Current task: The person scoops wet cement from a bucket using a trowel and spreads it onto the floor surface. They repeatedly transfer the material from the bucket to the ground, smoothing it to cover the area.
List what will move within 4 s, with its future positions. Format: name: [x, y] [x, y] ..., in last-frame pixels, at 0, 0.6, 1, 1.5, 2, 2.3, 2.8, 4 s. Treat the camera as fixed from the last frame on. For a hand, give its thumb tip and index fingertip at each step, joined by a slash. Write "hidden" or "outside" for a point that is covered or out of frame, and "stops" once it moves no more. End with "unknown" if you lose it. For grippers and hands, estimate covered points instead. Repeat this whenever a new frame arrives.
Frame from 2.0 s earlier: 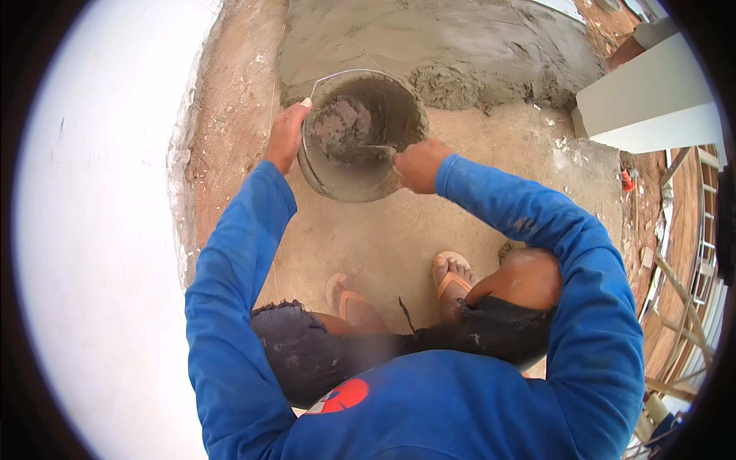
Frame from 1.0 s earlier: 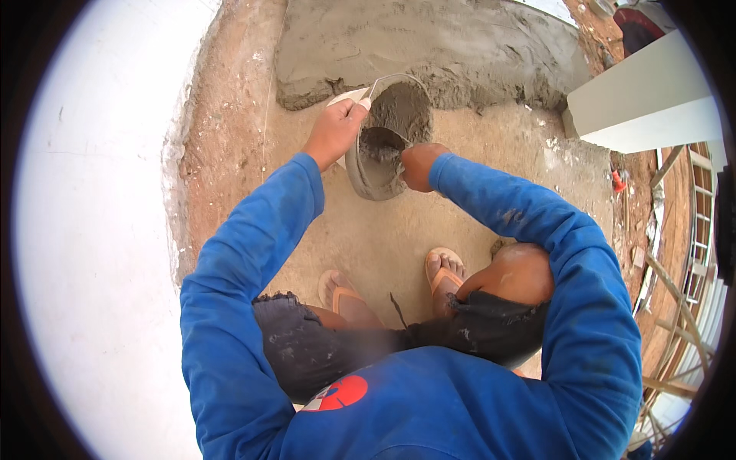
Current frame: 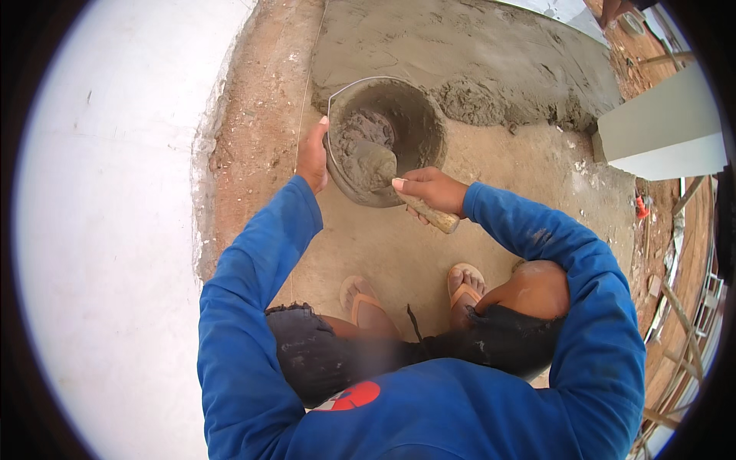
nearly empty cement bucket: [385, 141] [385, 125] [380, 126] [392, 144] [397, 147] [400, 152] [406, 152] [257, 100]
wooden-handled trowel: [391, 178] [446, 142] [577, 100] [525, 127] [406, 170] [401, 168] [428, 142] [591, 97]
left hand: [327, 119]/[342, 120] [332, 102]/[347, 104] [317, 106]/[334, 108] [342, 105]/[352, 115] [354, 109]/[359, 122] [360, 115]/[368, 125] [387, 121]/[386, 139] [198, 124]/[210, 113]
right hand: [394, 182]/[403, 201] [463, 143]/[455, 165] [564, 133]/[574, 128] [536, 164]/[538, 160] [427, 204]/[432, 188] [425, 193]/[427, 181] [447, 179]/[453, 176] [567, 132]/[581, 127]

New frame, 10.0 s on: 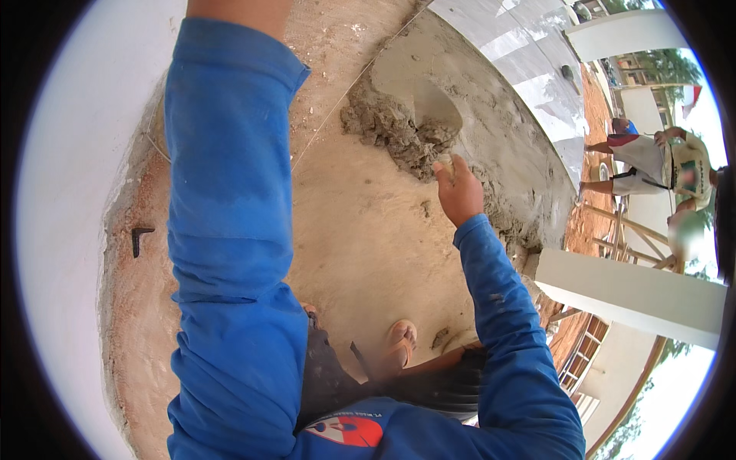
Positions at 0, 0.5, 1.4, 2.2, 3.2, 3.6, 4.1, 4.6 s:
wooden-handled trowel: [438, 129] [440, 163] [390, 128] [450, 136] [415, 136] [515, 215] [571, 331] [537, 389]
right hand: [434, 169]/[448, 159] [448, 176]/[433, 186] [398, 140]/[391, 150] [460, 148]/[446, 155] [423, 142]/[428, 146] [510, 217]/[502, 224] [574, 345]/[559, 355] [534, 398]/[520, 406]

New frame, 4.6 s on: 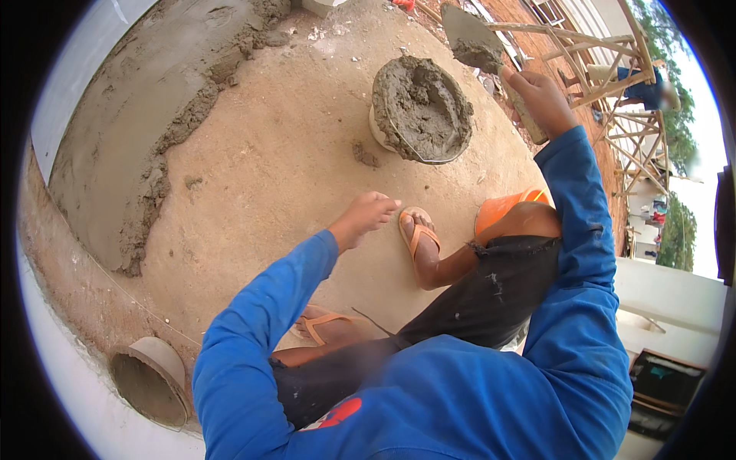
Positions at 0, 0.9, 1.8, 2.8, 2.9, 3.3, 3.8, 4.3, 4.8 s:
wooden-handled trowel: [490, 60] [483, 52] [341, 114] [332, 153] [352, 136] [334, 106] [319, 111] [346, 162] [332, 187]
bucket full of cement: [420, 110] [397, 121] [287, 206] [281, 192] [280, 183] [287, 189] [285, 181] [285, 180] [281, 185]
left hand: [399, 201]/[394, 204] [356, 148]/[355, 146] [223, 244]/[231, 245] [194, 210]/[210, 208] [185, 204]/[204, 205] [189, 225]/[210, 224] [193, 199]/[222, 219] [198, 194]/[229, 211] [193, 217]/[221, 218]
right hand: [502, 72]/[507, 94] [497, 66]/[498, 86] [399, 121]/[391, 98] [368, 183]/[359, 169] [385, 152]/[376, 142] [385, 117]/[383, 101] [368, 123]/[372, 105] [354, 162]/[363, 152] [340, 193]/[349, 190]

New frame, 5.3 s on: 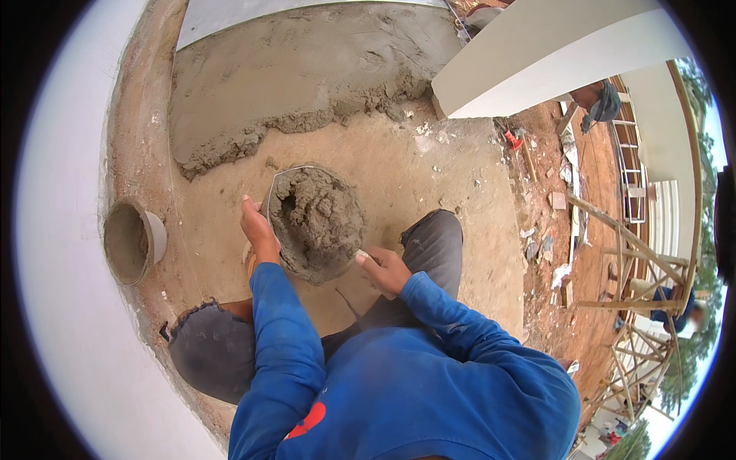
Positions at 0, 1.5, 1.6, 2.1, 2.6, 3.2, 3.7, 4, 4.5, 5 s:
wooden-handled trowel: [354, 251] [367, 202] [360, 212] [346, 259] [349, 266] [416, 137] [392, 168] [351, 186] [350, 200] [358, 226]
bucket full of cement: [315, 224] [320, 226] [324, 223] [317, 223] [315, 224] [312, 225] [315, 225] [332, 222] [331, 227] [325, 224]
left hand: [245, 198]/[263, 201] [259, 199]/[275, 216] [263, 198]/[279, 214] [250, 202]/[270, 208] [243, 204]/[265, 208] [240, 206]/[262, 209] [246, 202]/[266, 208] [270, 195]/[284, 201] [285, 200]/[299, 205] [268, 199]/[286, 205]
right hand: [360, 256]/[362, 265] [388, 238]/[399, 225] [377, 237]/[390, 228] [347, 263]/[355, 268] [350, 269]/[358, 282] [419, 163]/[428, 153] [423, 206]/[427, 186] [379, 207]/[375, 193] [381, 232]/[381, 214] [361, 231]/[370, 219]

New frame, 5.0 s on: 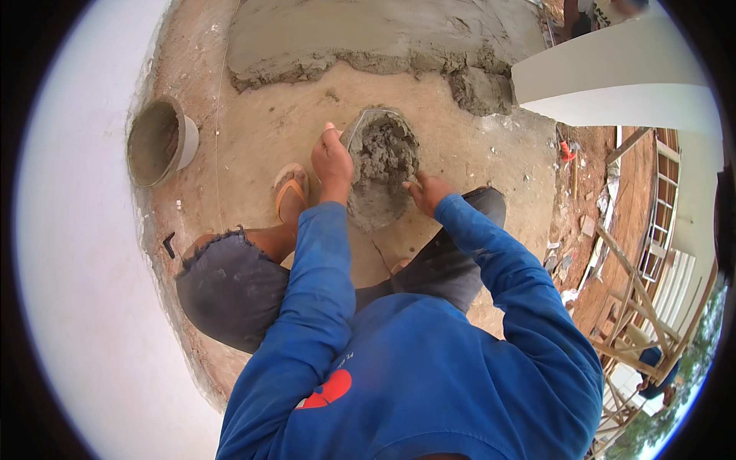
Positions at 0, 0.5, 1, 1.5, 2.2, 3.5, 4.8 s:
wooden-handled trowel: [406, 182] [382, 204] [407, 195] [476, 79] [423, 166] [374, 162] [426, 104]
bucket full of cement: [378, 168] [376, 167] [373, 168] [376, 167] [382, 170] [352, 141] [353, 141]
left hand: [325, 126]/[340, 139] [316, 129]/[343, 140] [301, 128]/[328, 140] [311, 125]/[335, 139] [358, 123]/[355, 149] [299, 118]/[316, 127] [295, 115]/[314, 126]
right hand: [408, 187]/[419, 178] [381, 211]/[387, 216] [417, 216]/[414, 225] [482, 115]/[494, 105] [440, 203]/[456, 196] [374, 190]/[389, 171] [440, 158]/[458, 143]

